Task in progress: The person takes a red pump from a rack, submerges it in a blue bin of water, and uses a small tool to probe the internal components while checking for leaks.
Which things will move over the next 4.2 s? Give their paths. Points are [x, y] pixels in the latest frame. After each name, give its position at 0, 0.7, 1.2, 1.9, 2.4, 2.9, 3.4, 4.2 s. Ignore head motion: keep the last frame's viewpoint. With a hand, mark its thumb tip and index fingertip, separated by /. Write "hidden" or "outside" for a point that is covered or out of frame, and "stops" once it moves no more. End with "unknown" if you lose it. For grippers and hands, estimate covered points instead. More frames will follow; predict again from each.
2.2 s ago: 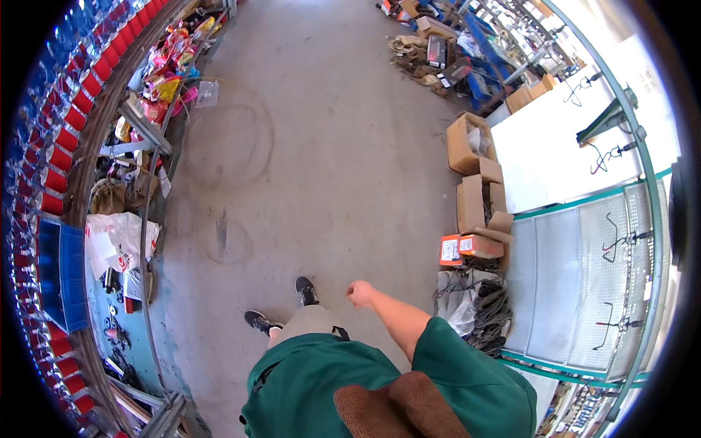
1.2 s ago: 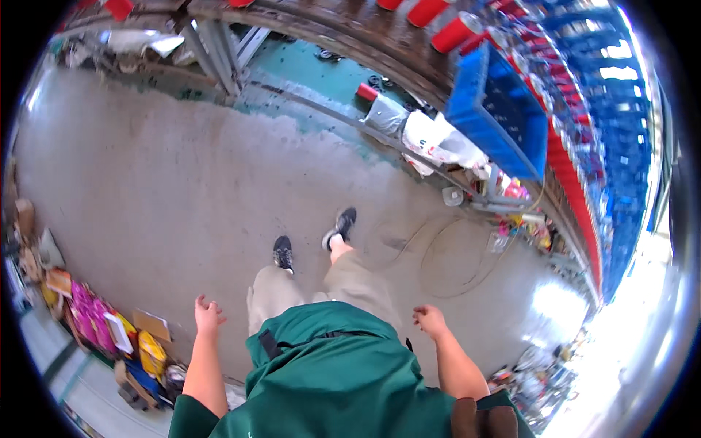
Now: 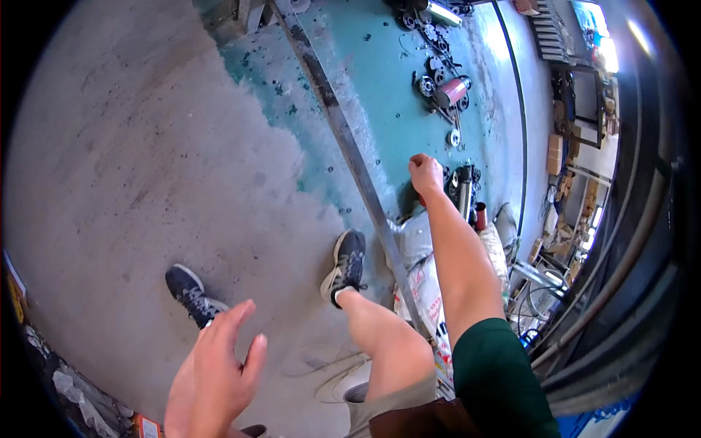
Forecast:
small black nut: hidden [401, 118] [399, 119] [390, 104] [396, 82] [143, 377] hidden hidden
left hand: [259, 340]/[245, 307] [215, 245]/[214, 190] [236, 248]/[242, 192] [253, 252]/[260, 195] [263, 264]/[260, 218] [143, 350]/[136, 327] [82, 404]/[78, 389] unknown
right hand: [411, 163]/[413, 160] [398, 118]/[402, 115] [397, 119]/[401, 119] [390, 106]/[387, 99] [385, 78]/[388, 77] [144, 387]/[146, 364] unknown

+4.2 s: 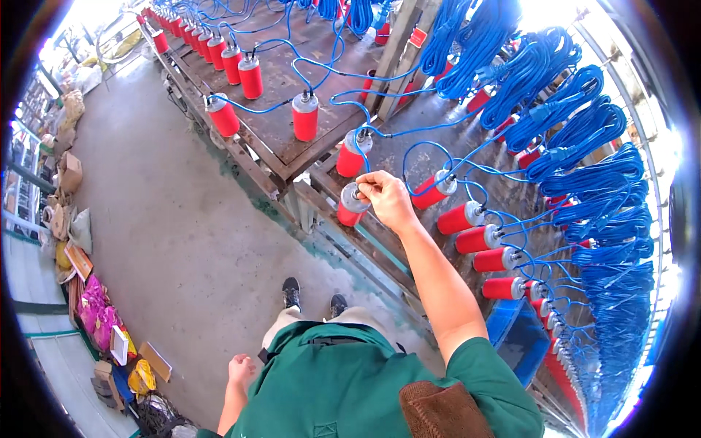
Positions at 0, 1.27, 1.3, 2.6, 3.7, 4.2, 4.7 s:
left hand: [249, 358]/[247, 353] [352, 196]/[355, 188] [351, 196]/[355, 188] [351, 195]/[352, 188] [352, 197]/[352, 187] [295, 217]/[294, 207] [239, 309]/[239, 309]
right hand: [362, 183]/[360, 180] [360, 193]/[361, 188] [360, 192]/[361, 188] [362, 197]/[364, 191] [361, 197]/[363, 190] [391, 246]/[394, 242] [364, 420]/[363, 420]

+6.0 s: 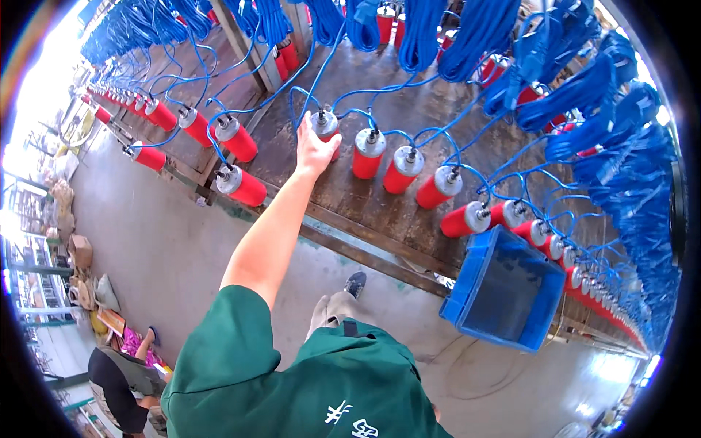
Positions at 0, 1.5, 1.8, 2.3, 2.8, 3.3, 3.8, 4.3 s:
red pump with blue cord: [325, 134] [455, 286] [457, 288] [466, 291] [459, 290] [458, 290] [465, 289] [456, 283]
metal T-handle tube tool: hidden [536, 324] [548, 320] [567, 311] [506, 308] [507, 304] [511, 301] [497, 309]
left hand: [341, 137]/[307, 112] [442, 267]/[433, 259] [441, 272]/[435, 266] [450, 272]/[443, 267] [444, 270]/[440, 266] [445, 269]/[439, 265] [448, 267]/[443, 261] [443, 261]/[439, 260]
right hand: [428, 402]/[429, 401] [540, 331]/[542, 330] [532, 300]/[533, 298] [565, 323]/[565, 321] [518, 317]/[520, 312] [517, 315]/[519, 310] [522, 313]/[522, 309] [508, 319]/[511, 313]

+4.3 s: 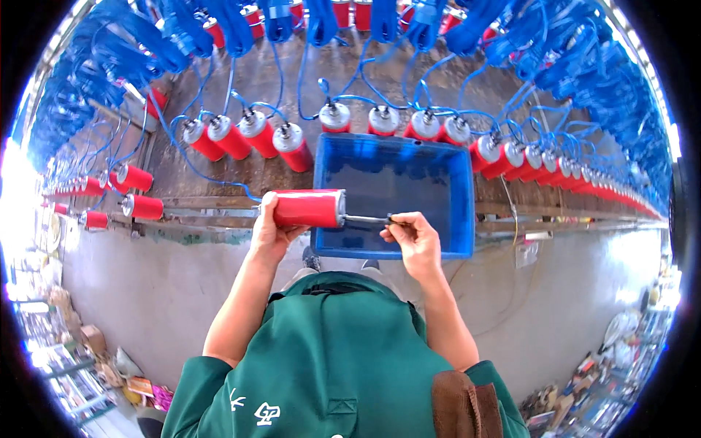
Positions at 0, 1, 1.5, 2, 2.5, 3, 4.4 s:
red pump with blue cord: [307, 209] [304, 205] [307, 205] [315, 203] [322, 202] [323, 201] [325, 195]
left hand: [273, 192]/[289, 195] [269, 189]/[287, 193] [271, 189]/[289, 192] [280, 191]/[289, 192] [289, 189]/[293, 190] [291, 187]/[294, 189] [294, 180]/[296, 181]
right hand: [393, 227]/[393, 219] [389, 228]/[390, 225] [392, 211]/[392, 230] [396, 211]/[401, 233] [403, 212]/[399, 207] [389, 222]/[392, 202] [397, 215]/[393, 204]

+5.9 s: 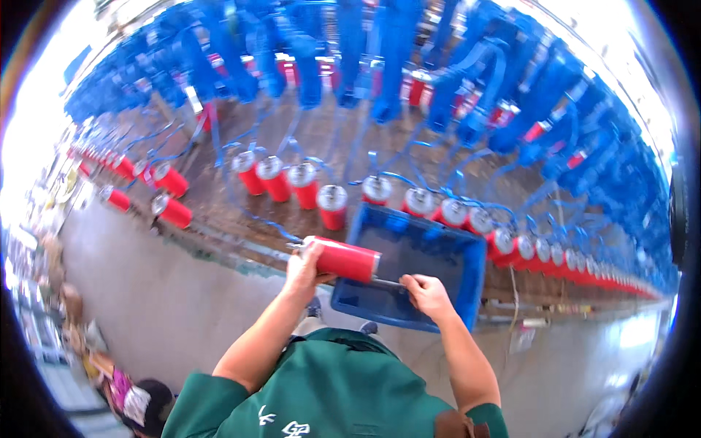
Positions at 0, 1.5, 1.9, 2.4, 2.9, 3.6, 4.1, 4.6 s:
red pump with blue cord: [344, 261] [340, 257] [344, 261] [341, 261] [342, 260] [413, 272] [395, 260] [395, 270]
metal T-handle tube tool: [389, 284] [397, 278] [398, 282] [396, 281] [396, 280] [449, 295] [437, 280] [433, 294]
metal air chuck on yellow hose: hidden [462, 307] [421, 321] [421, 320] [421, 319] [498, 343] [505, 289] [503, 284]
left hand: [318, 242]/[321, 243] [306, 238]/[311, 237] [317, 244]/[322, 246] [319, 245]/[322, 246] [317, 244]/[320, 247] [401, 253]/[383, 251] [373, 259]/[368, 259] [389, 296]/[385, 281]
right hand: [405, 277]/[405, 284] [456, 307]/[454, 299] [431, 285]/[424, 282] [429, 279]/[423, 280] [426, 281]/[423, 279] [492, 341]/[491, 349] [502, 298]/[510, 288] [492, 305]/[498, 295]

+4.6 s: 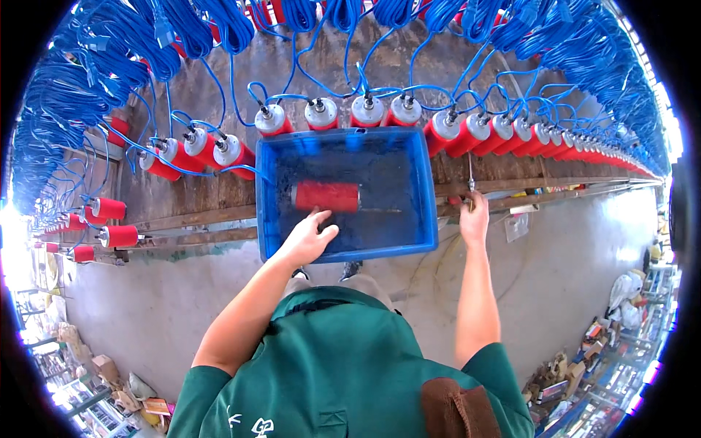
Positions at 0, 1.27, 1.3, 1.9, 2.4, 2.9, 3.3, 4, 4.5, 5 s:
left hand: [334, 227]/[328, 211] [328, 251]/[330, 240] [328, 252]/[330, 241] [330, 252]/[332, 240] [327, 250]/[332, 238] [328, 250]/[332, 237] [330, 249]/[333, 235] [333, 238]/[336, 222] [326, 216]/[342, 185] [324, 212]/[347, 178]
right hand: [466, 204]/[469, 191] [439, 217]/[442, 202] [439, 217]/[442, 202] [440, 218]/[444, 202] [438, 218]/[442, 203] [438, 218]/[442, 202] [438, 218]/[442, 203] [438, 218]/[442, 202] [437, 219]/[441, 203] [429, 218]/[437, 203]

